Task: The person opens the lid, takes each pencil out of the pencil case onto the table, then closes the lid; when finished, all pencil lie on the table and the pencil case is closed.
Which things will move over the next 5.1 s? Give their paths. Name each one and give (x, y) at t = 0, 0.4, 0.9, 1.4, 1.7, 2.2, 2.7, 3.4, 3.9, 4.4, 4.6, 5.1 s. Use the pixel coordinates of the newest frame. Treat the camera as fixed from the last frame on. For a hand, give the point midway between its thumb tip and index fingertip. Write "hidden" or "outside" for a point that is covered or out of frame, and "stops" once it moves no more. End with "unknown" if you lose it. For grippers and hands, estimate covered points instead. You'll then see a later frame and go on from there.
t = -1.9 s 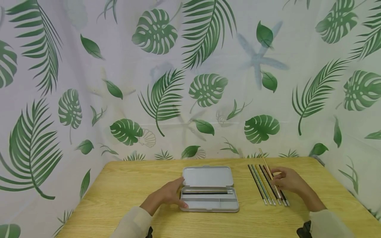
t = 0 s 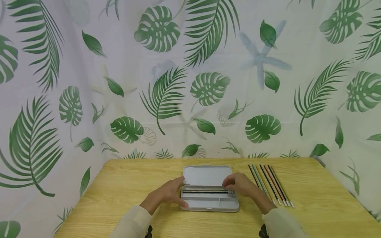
black pencil: (207, 192) (207, 193) (206, 191) (214, 173) (231, 164) (265, 166) (284, 178) (285, 182) (286, 185) stops
right hand: (228, 182) (224, 187) (223, 188) (229, 177) (240, 169) (268, 170) (286, 179) unknown

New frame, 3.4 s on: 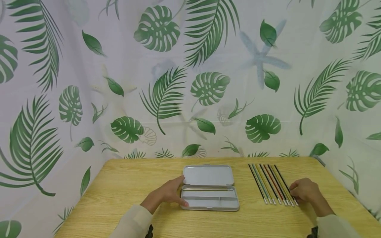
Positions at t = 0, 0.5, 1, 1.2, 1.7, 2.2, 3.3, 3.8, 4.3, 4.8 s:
yellow pencil: (208, 189) (208, 189) (208, 189) (208, 189) (207, 194) (207, 189) (265, 166) (286, 176) hidden hidden

